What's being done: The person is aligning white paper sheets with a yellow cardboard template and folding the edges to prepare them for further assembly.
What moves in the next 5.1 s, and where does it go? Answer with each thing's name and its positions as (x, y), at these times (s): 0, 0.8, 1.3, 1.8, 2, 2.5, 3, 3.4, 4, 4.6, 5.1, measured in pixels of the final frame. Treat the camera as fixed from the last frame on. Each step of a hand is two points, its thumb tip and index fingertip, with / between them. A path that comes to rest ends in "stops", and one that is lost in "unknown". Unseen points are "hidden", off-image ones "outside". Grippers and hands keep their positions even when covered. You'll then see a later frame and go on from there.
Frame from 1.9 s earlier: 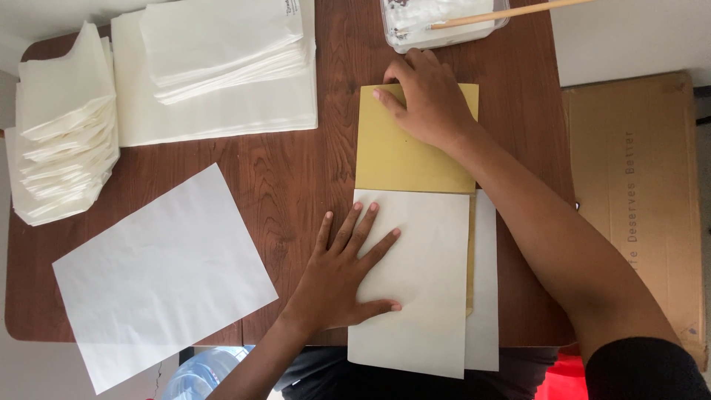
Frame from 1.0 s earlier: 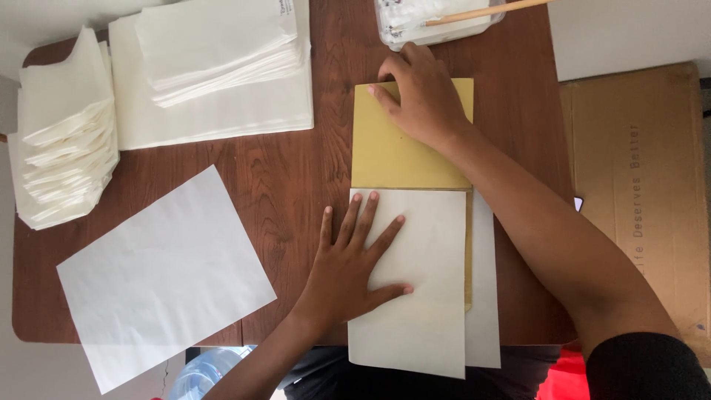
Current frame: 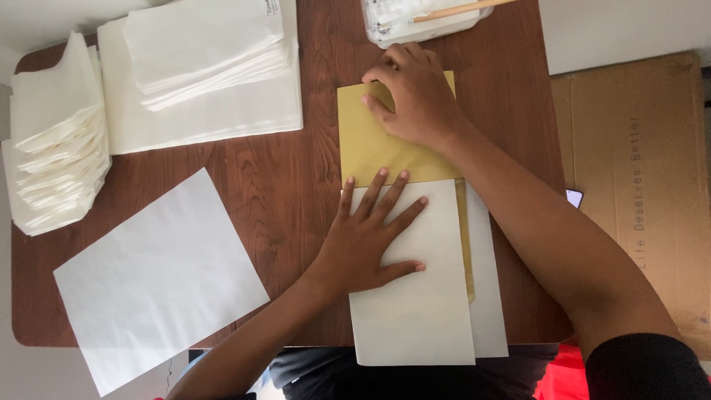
yellow cardboard template: (394, 147) (391, 144) (388, 146) (387, 144) (372, 144) (366, 147) (371, 143) (357, 145) (352, 148) (349, 155) (342, 156)
folded white paper sheet: (410, 274) (410, 275) (409, 275) (407, 282) (407, 283) (409, 284) (387, 301) (374, 318) (367, 314) stops
left hand: (427, 267)/(427, 199) (430, 254)/(427, 189) (428, 248)/(429, 190) (425, 255)/(425, 197) (421, 255)/(418, 198) (419, 257)/(412, 201) (314, 245)/(301, 210) (302, 271)/(287, 305) (310, 259)/(285, 291) (316, 256)/(324, 265) (323, 264)/(327, 255)
right hand: (366, 98)/(368, 83) (365, 101)/(366, 86) (365, 102)/(365, 86) (394, 97)/(396, 96) (432, 190)/(451, 199) (438, 228)/(461, 225) (441, 254)/(452, 230) (435, 275)/(436, 254) (439, 270)/(429, 262) (427, 273)/(425, 261) (423, 275)/(419, 257)

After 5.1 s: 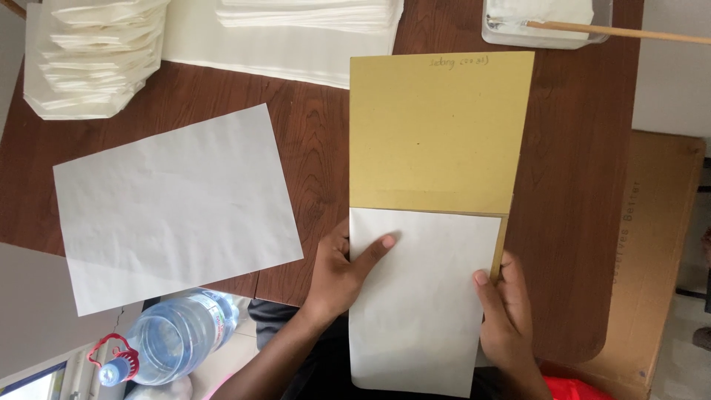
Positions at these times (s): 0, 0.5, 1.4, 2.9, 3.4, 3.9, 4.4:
yellow cardboard template: (435, 137) (433, 139) (428, 140) (438, 148) (446, 146) (435, 150) (425, 151)
left hand: (394, 238)/(391, 231) (396, 234)/(391, 234) (395, 235)/(394, 222) (392, 236)/(377, 263) (394, 235)/(358, 262) (390, 231)/(400, 232) (392, 231)/(376, 250)
right hand: (481, 274)/(474, 256) (493, 271)/(480, 277) (483, 270)/(482, 283) (488, 253)/(477, 265) (507, 251)/(481, 258) (501, 254)/(485, 265) (498, 254)/(474, 264)

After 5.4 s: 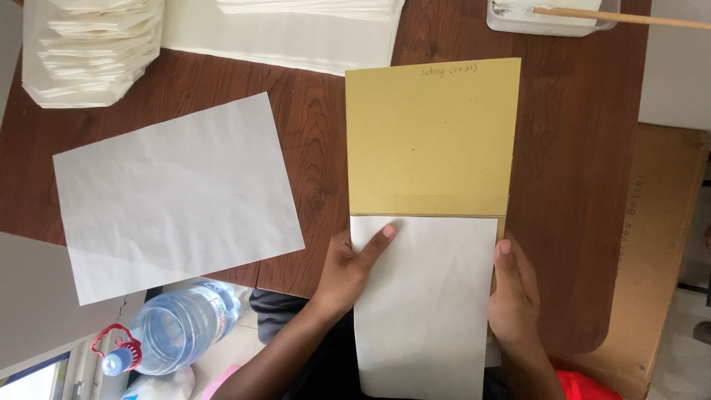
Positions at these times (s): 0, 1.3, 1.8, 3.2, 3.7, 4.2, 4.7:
yellow cardboard template: (431, 142) (429, 139) (429, 139) (437, 135) (443, 131) (430, 132) (432, 133)
folded white paper sheet: (423, 307) (422, 304) (423, 302) (423, 292) (430, 284) (428, 277) (431, 276)
left hand: (393, 228)/(388, 242) (391, 226)/(399, 215) (392, 225)/(401, 222) (399, 220)/(368, 200) (429, 249)/(449, 202) (432, 249)/(446, 200) (430, 248)/(447, 195)
right hand: (505, 239)/(476, 260) (503, 237)/(471, 243) (500, 239)/(470, 239) (488, 228)/(483, 250) (484, 204)/(488, 218) (480, 203)/(495, 214) (515, 285)/(532, 264)

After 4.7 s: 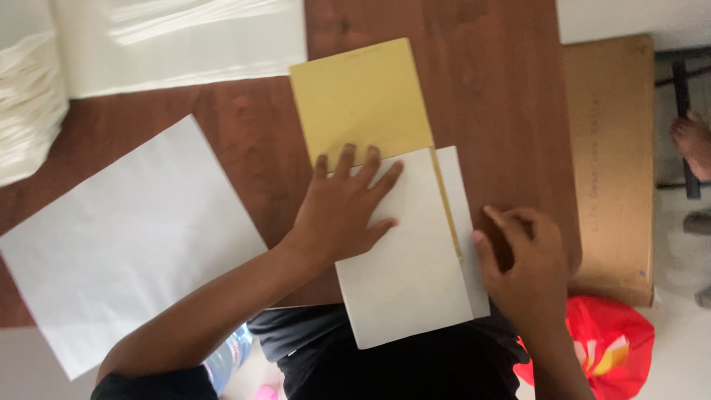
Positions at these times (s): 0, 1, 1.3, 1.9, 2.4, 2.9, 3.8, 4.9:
yellow cardboard template: (361, 109) (358, 108) (350, 109) (355, 108) (358, 107) (359, 106) (359, 107) (333, 94)
folded white paper sheet: (400, 248) (406, 249) (396, 249) (394, 247) (395, 246) (393, 247) (400, 246) (393, 218)
left hand: (393, 222)/(394, 166) (399, 212)/(397, 160) (397, 213)/(393, 162) (402, 213)/(396, 164) (404, 211)/(399, 162) (404, 211)/(402, 162) (412, 213)/(411, 150) (403, 191)/(394, 144)
right hand: (480, 233)/(491, 208) (457, 219)/(461, 209) (454, 189)/(454, 204) (447, 188)/(453, 201) (450, 193)/(458, 208) (453, 183)/(458, 190) (447, 183)/(452, 184) (467, 263)/(476, 236)

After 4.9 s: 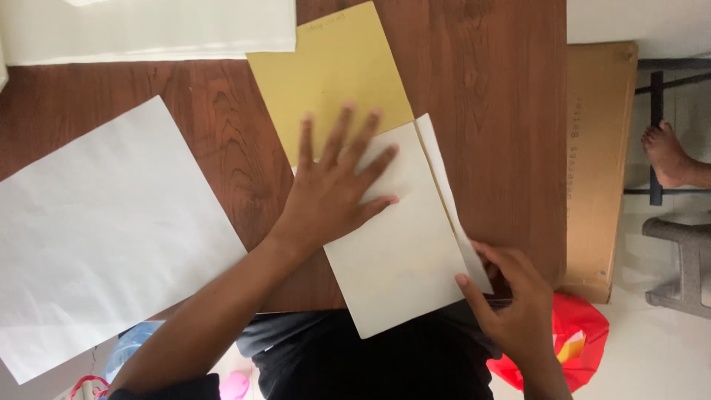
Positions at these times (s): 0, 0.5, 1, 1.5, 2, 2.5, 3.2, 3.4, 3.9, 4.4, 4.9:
folded white paper sheet: (388, 224) (386, 228) (379, 232) (382, 233) (378, 238) (377, 237) (377, 234) (376, 233) (374, 234) (373, 238) (377, 241)
left hand: (401, 197)/(396, 146) (400, 201)/(404, 175) (400, 206)/(420, 167) (399, 204)/(414, 171) (396, 209)/(411, 176) (396, 205)/(416, 168) (398, 209)/(414, 171) (399, 208)/(414, 173) (397, 208)/(409, 177) (398, 211)/(407, 166) (395, 215)/(405, 168)
right hand: (461, 275)/(471, 247) (471, 273)/(463, 267) (464, 282)/(449, 275) (470, 301)/(459, 284) (425, 194)/(408, 149) (423, 207)/(409, 164) (423, 247)/(411, 164) (426, 275)/(417, 168) (434, 336)/(428, 236) (445, 375)/(442, 289) (470, 313)/(456, 269)

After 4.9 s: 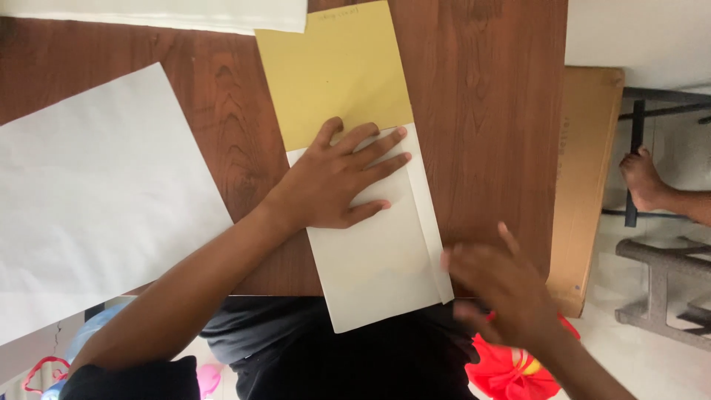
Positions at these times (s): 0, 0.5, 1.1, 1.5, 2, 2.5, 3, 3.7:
left hand: (390, 203)/(403, 158) (384, 203)/(401, 159) (354, 200)/(347, 163) (318, 201)/(306, 166) (361, 191)/(367, 144) (391, 180)/(403, 131) stops
right hand: (456, 305)/(444, 261) (412, 184)/(403, 138) (414, 184)/(400, 142) (414, 186)/(399, 148) (411, 188)/(399, 156) (405, 230)/(399, 152) (420, 295)/(407, 181) (419, 326)/(410, 224)

